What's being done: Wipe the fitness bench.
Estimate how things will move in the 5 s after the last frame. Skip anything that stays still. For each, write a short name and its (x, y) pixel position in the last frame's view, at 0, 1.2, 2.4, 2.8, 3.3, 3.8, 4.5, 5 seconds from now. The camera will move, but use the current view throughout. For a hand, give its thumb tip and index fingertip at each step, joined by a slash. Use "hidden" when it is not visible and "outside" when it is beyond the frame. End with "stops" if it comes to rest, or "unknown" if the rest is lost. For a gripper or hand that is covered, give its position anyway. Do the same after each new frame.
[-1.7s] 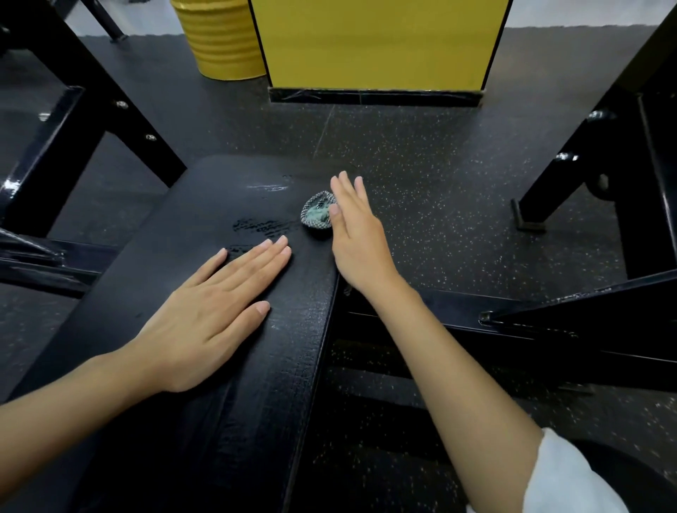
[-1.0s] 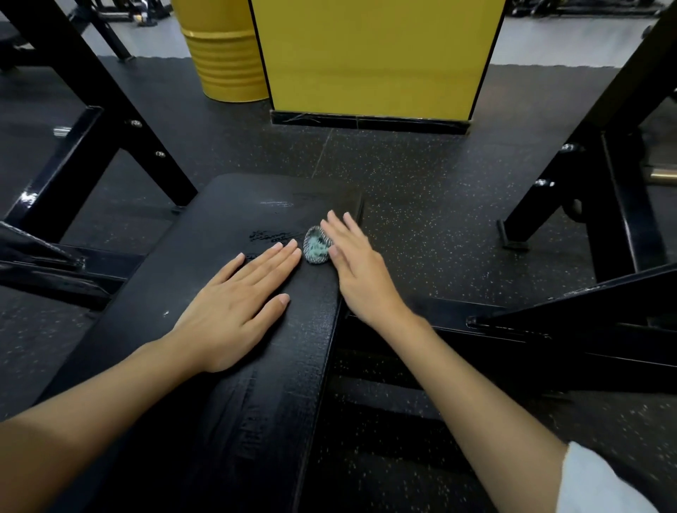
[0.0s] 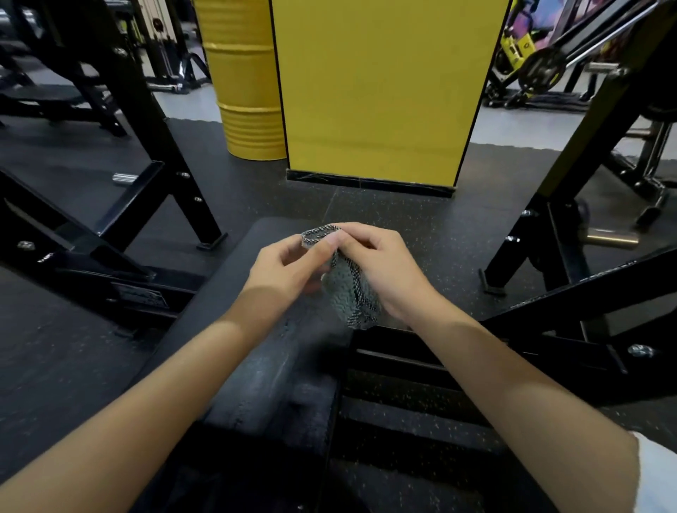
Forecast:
green cleaning cloth: (346, 280) (313, 255) (259, 256) (250, 279) (240, 309) (237, 305) (254, 250) (253, 240)
left hand: (344, 234)/(344, 250) (330, 237)/(299, 225) (285, 246)/(251, 219) (241, 251)/(247, 237) (206, 301)/(219, 273) (262, 312)/(262, 274) (254, 249)/(246, 230) (254, 241)/(246, 223)
right hand: (338, 233)/(321, 230) (306, 196)/(300, 214) (267, 206)/(258, 220) (259, 264)/(265, 260) (246, 297)/(247, 267) (275, 290)/(262, 271) (262, 290)/(255, 267) (261, 291)/(255, 269)

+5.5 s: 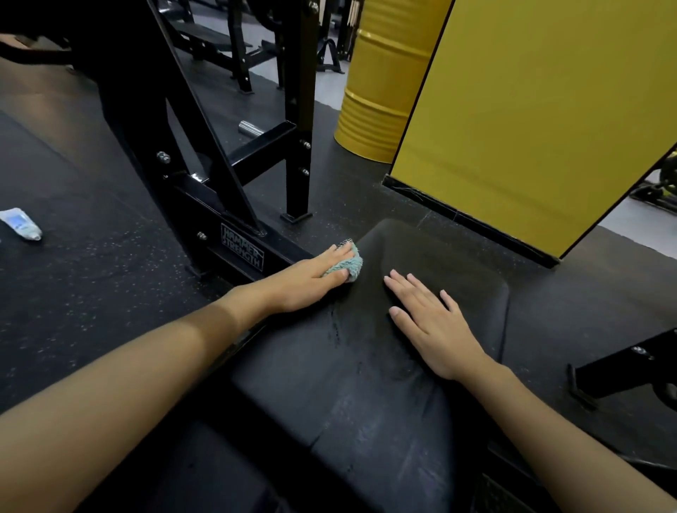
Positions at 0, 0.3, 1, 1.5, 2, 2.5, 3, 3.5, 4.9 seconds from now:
green cleaning cloth: (344, 263) (358, 250) (324, 285) (288, 318) (309, 299) (245, 348) (287, 313) (250, 337) (194, 399)
left hand: (344, 272)/(350, 243) (360, 252)/(357, 231) (317, 298)/(322, 263) (279, 340)/(289, 294) (304, 312)/(298, 273) (235, 370)/(253, 321) (282, 321)/(289, 290) (244, 352)/(260, 309) (178, 431)/(204, 354)
right hand: (392, 307)/(383, 276) (394, 306)/(383, 274) (391, 315)/(378, 280) (328, 364)/(316, 320) (328, 361)/(316, 319) (328, 361)/(313, 320) (323, 355)/(312, 317) (328, 360)/(315, 321) (302, 399)/(298, 343)

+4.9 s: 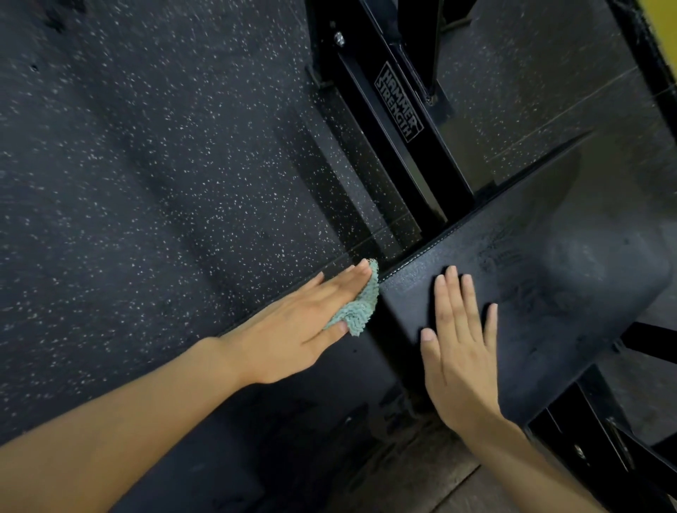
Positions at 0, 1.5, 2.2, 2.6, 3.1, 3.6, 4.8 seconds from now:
green cleaning cloth: (357, 301) (309, 334) (280, 351) (266, 359) (304, 336) (227, 388) (222, 392)
left hand: (343, 319)/(367, 265) (296, 350)/(322, 293) (266, 373)/(294, 312) (255, 378)/(281, 319) (290, 355)/(316, 297) (212, 411)/(238, 349) (210, 413)/(233, 347)
right hand: (430, 325)/(441, 274) (360, 372)/(379, 320) (361, 372)/(379, 319) (360, 372)/(379, 319) (361, 372)/(380, 320) (310, 400)/(336, 344) (271, 418)/(297, 361)

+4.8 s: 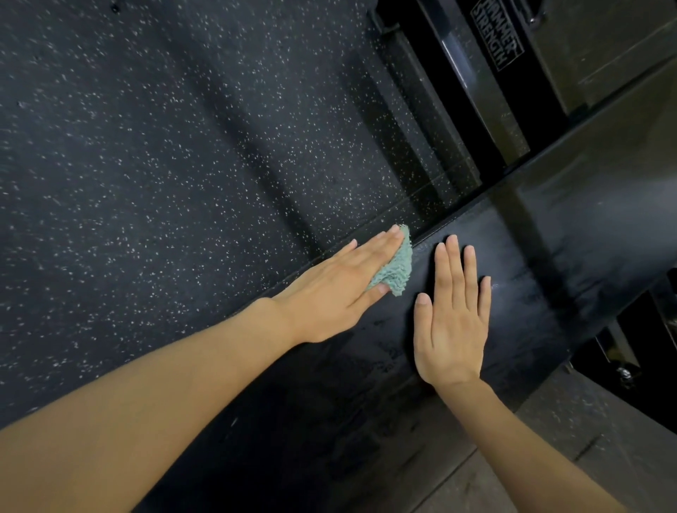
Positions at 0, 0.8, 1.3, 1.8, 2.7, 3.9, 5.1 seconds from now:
green cleaning cloth: (392, 264) (353, 289) (368, 279) (307, 320) (262, 353) (271, 347) (270, 347)
left hand: (383, 281)/(399, 228) (345, 304)/(357, 250) (359, 296)/(375, 243) (298, 340)/(320, 286) (250, 377)/(277, 319) (257, 368)/(282, 309) (256, 368)/(273, 311)
right hand: (427, 291)/(445, 245) (425, 293)/(445, 245) (425, 293)/(445, 245) (424, 292)/(446, 246) (344, 367)/(349, 313) (348, 360)/(351, 307) (334, 371)/(349, 314)

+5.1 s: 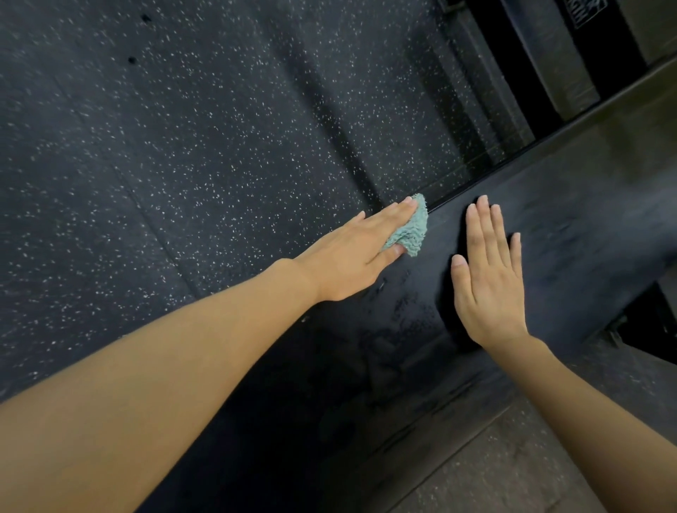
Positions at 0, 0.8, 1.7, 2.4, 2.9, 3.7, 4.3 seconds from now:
green cleaning cloth: (408, 227) (312, 287) (343, 270) (267, 314) (314, 285) (182, 364) (204, 353)
left hand: (397, 244)/(410, 197) (298, 310)/(321, 255) (330, 289)/(351, 236) (256, 332)/(278, 276) (303, 304)/(320, 251) (168, 387)/(195, 326) (191, 373)/(212, 312)
right hand: (462, 254)/(472, 207) (375, 328)/(372, 278) (377, 326)/(375, 275) (379, 325)/(375, 273) (379, 324)/(376, 273) (367, 329)/(372, 275) (314, 357)/(323, 301)

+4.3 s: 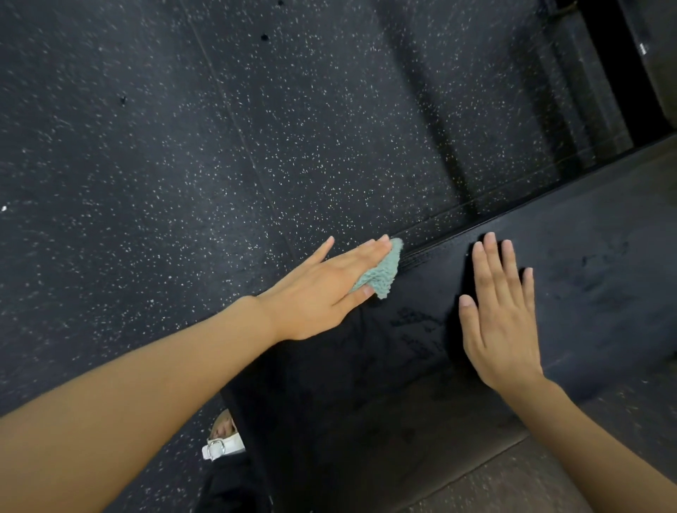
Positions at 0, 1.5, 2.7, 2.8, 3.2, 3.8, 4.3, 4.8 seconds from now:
green cleaning cloth: (379, 271) (353, 282) (297, 305) (280, 312) (240, 328) (221, 348) (220, 415) (218, 427)
left hand: (368, 285)/(387, 238) (340, 299)/(362, 249) (286, 323)/(302, 271) (268, 330)/(287, 278) (230, 351)/(245, 294) (230, 373)/(200, 317) (243, 437)/(194, 397) (239, 449)/(196, 399)
right hand: (470, 289)/(481, 243) (395, 327)/(403, 277) (396, 327)/(406, 276) (396, 328)/(407, 276) (394, 328)/(406, 276) (324, 371)/(306, 318) (284, 386)/(264, 338) (285, 388)/(262, 338)

